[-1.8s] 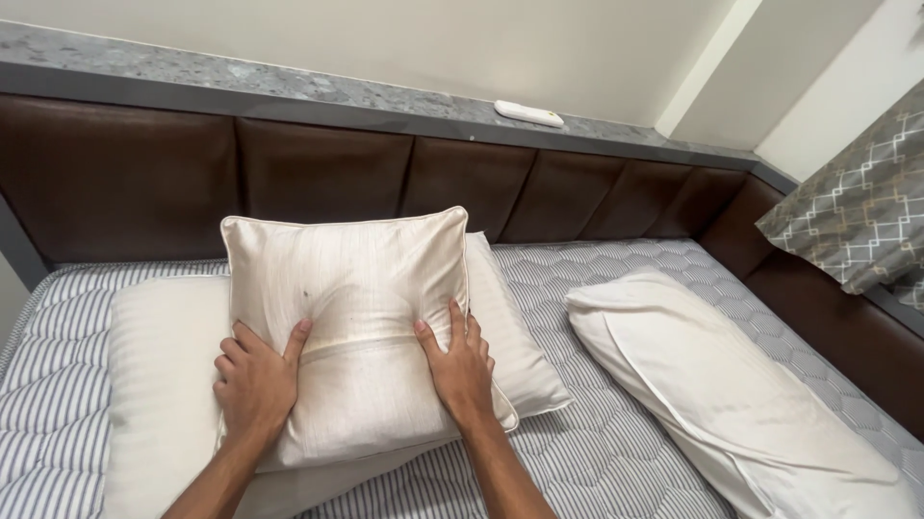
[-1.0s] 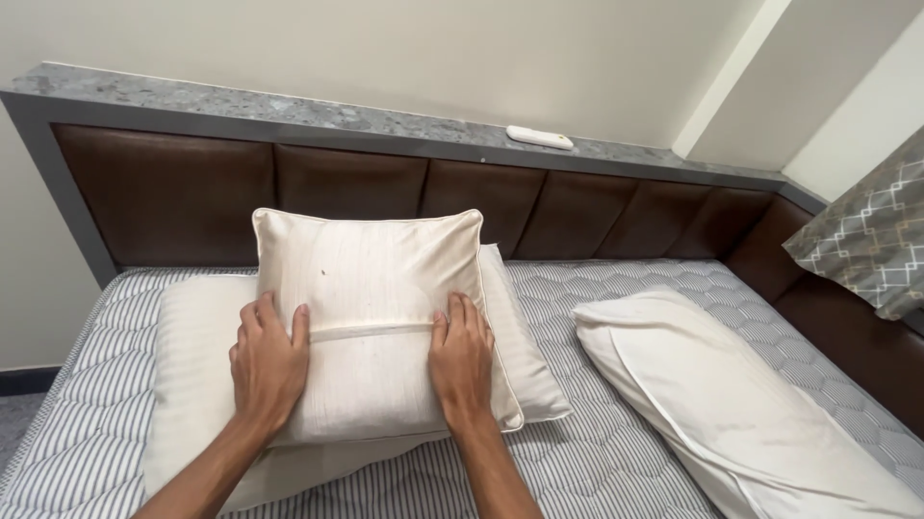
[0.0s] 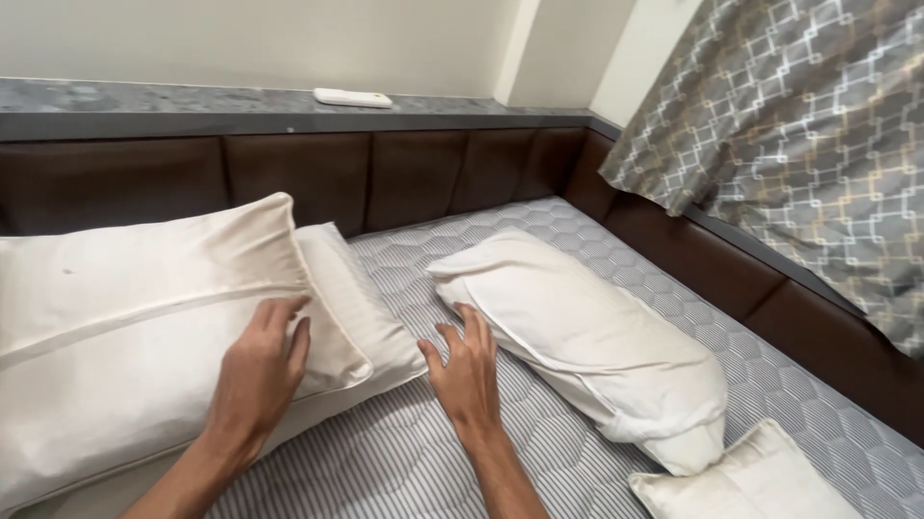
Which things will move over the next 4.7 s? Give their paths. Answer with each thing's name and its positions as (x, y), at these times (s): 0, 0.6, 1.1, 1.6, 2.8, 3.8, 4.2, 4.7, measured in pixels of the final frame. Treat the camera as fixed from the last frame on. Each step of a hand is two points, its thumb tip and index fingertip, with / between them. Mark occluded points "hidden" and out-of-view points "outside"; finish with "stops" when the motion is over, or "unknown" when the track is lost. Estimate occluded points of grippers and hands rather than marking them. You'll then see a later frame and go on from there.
cream satin square cushion: (751, 487) (751, 487) (751, 487) (751, 487) (751, 487) outside outside outside
left hand: (307, 328)/(299, 304) (452, 359)/(442, 331) (528, 391)/(520, 355) (662, 484)/(660, 442) outside outside/(706, 515) outside/(713, 510) outside/(726, 513)
right hand: (421, 346)/(443, 315) (534, 379)/(556, 353) (613, 421)/(638, 399) outside/(812, 509) outside outside outside outside

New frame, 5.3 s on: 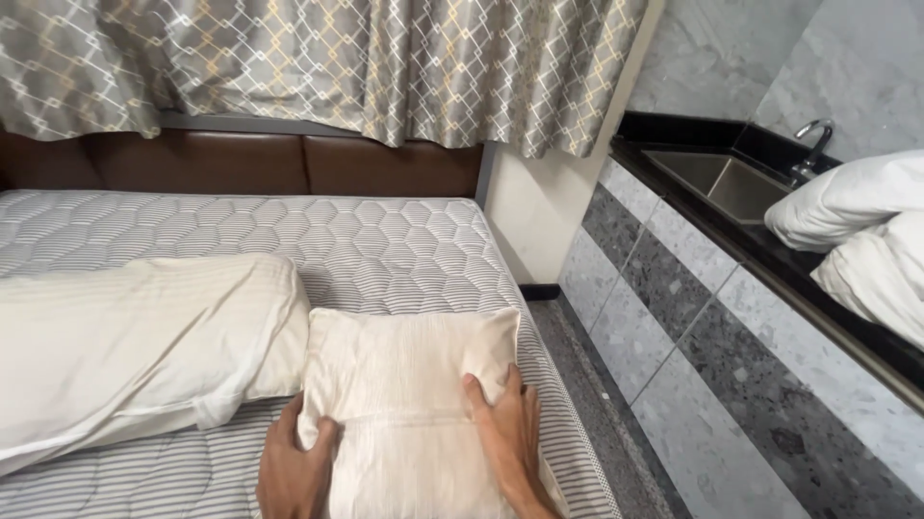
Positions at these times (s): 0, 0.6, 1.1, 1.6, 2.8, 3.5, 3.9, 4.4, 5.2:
cream satin square cushion: (411, 418) (122, 458) outside outside hidden hidden hidden hidden hidden
left hand: (330, 419)/(295, 397) outside unknown
right hand: (464, 380)/(511, 367) (231, 385)/(303, 332) outside outside unknown

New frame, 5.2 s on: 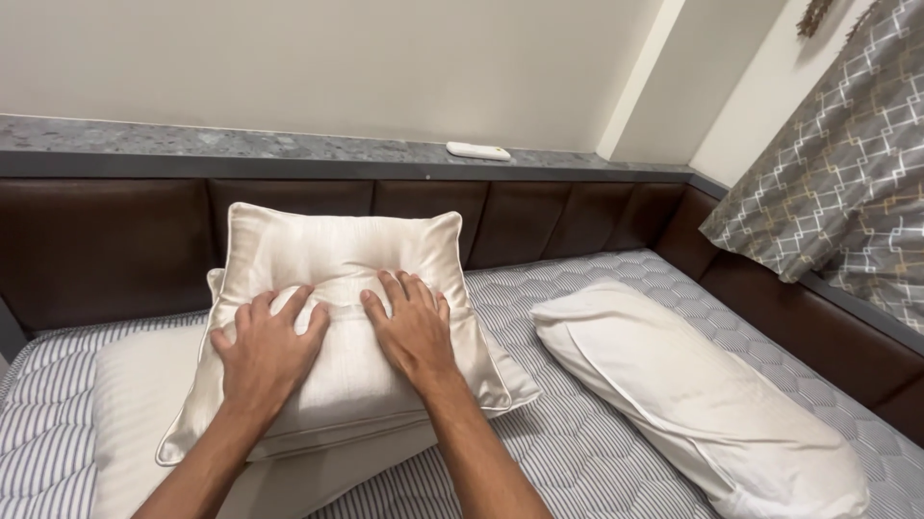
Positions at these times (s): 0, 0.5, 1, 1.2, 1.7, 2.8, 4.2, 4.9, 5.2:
cream satin square cushion: (344, 320) (338, 321) (335, 311) (341, 308) (583, 386) stops
long pillow in loose white pillowcase: (686, 396) (686, 396) (686, 396) (686, 396) (686, 396) (686, 396) (695, 397) (719, 443) (735, 462)
left hand: (321, 314)/(303, 290) (319, 315)/(301, 293) (310, 299)/(286, 272) (307, 288)/(285, 267) (372, 285)/(342, 249) (643, 390)/(661, 337) (674, 411)/(678, 362) (714, 471)/(734, 397) (715, 494)/(721, 428)
right hand: (369, 296)/(384, 271) (355, 299)/(381, 273) (375, 278)/(386, 258) (392, 277)/(402, 254) (429, 321)/(475, 266) (669, 404)/(702, 360) (756, 485)/(754, 428) outside/(764, 493) outside

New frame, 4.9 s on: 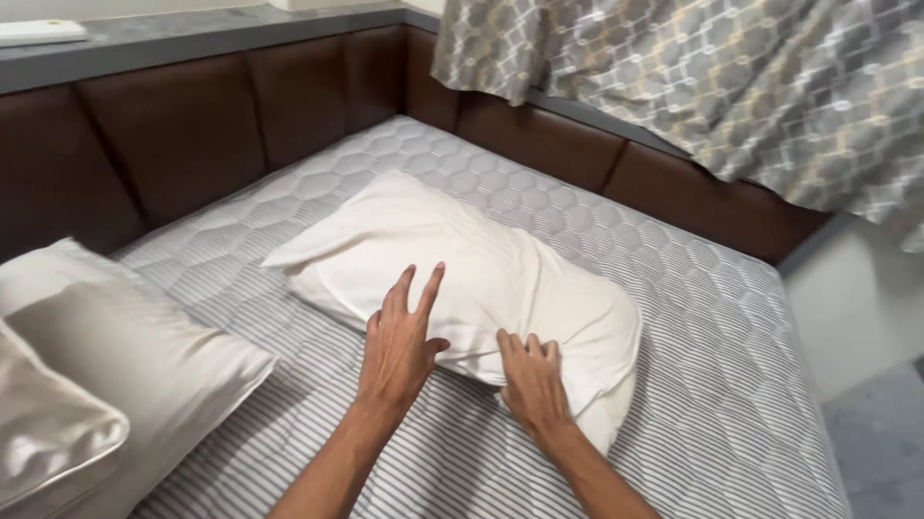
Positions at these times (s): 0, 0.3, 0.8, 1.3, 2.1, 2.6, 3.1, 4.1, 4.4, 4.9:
long pillow in loose white pillowcase: (469, 300) (484, 310) (499, 330) (519, 357) (537, 380) (551, 404) (540, 408) (523, 411) (528, 406) (536, 404)
left hand: (447, 346)/(441, 266) (460, 362)/(447, 298) (453, 380)/(450, 304) (456, 420)/(457, 345) (489, 438)/(483, 372) (509, 476)/(511, 405) (506, 482)/(509, 410) (521, 460)/(512, 408) (533, 454)/(497, 407) (530, 429)/(503, 389)
right hand: (517, 378)/(504, 332) (536, 401)/(517, 360) (561, 438)/(537, 406) (595, 491)/(569, 453) (586, 516)/(578, 481) outside/(563, 511) (493, 516)/(510, 475) outside/(643, 464) outside/(657, 465) (596, 507)/(640, 467)

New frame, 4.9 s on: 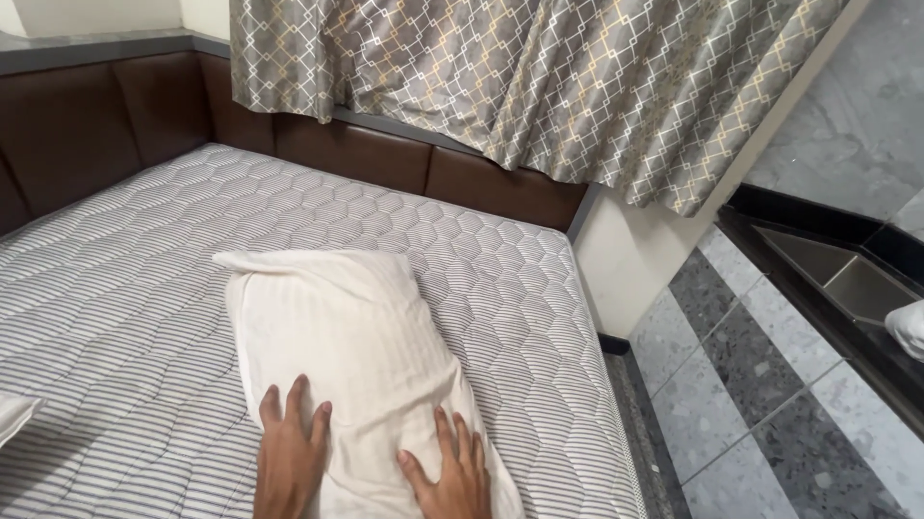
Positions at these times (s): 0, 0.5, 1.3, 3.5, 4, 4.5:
long pillow in loose white pillowcase: (358, 389) (355, 386) (350, 390) (346, 406) stops
left hand: (324, 405)/(297, 379) (312, 400)/(300, 373) (325, 432)/(310, 404) unknown
right hand: (401, 456)/(441, 409) (369, 448)/(423, 419) (374, 444)/(426, 409) outside/(333, 497) (347, 466)/(343, 435) (349, 484)/(367, 431)

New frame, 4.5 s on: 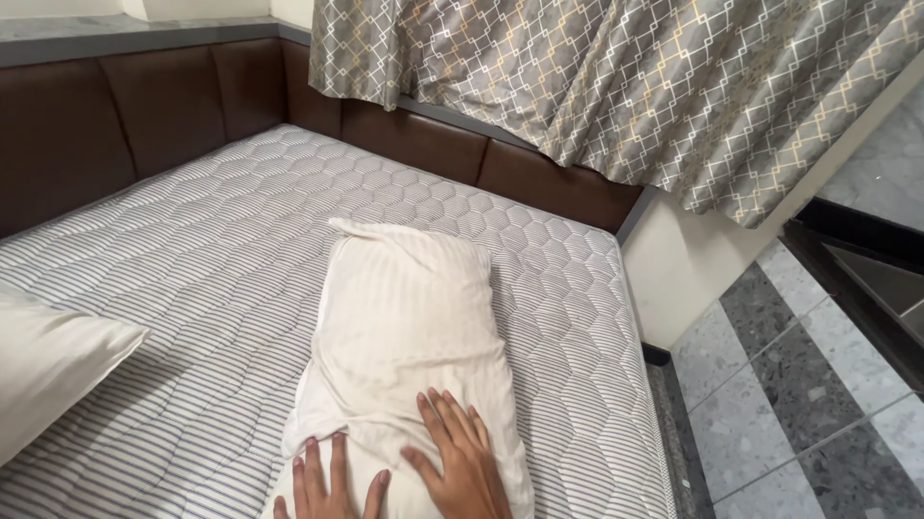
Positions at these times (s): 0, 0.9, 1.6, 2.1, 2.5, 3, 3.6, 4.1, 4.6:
left hand: (386, 477)/(338, 433) (361, 460)/(320, 432) (349, 447)/(313, 421) (362, 431)/(327, 395) (367, 414)/(330, 379) (366, 401)/(326, 373) (363, 408)/(323, 379) (347, 420)/(304, 390) (336, 432)/(297, 424)
right hand: (408, 445)/(425, 399) (532, 493)/(535, 469) (529, 468)/(528, 440) (481, 453)/(514, 426) (472, 431)/(510, 407) (475, 412)/(506, 392) (483, 418)/(504, 393) (493, 427)/(503, 404) (487, 431)/(496, 435)

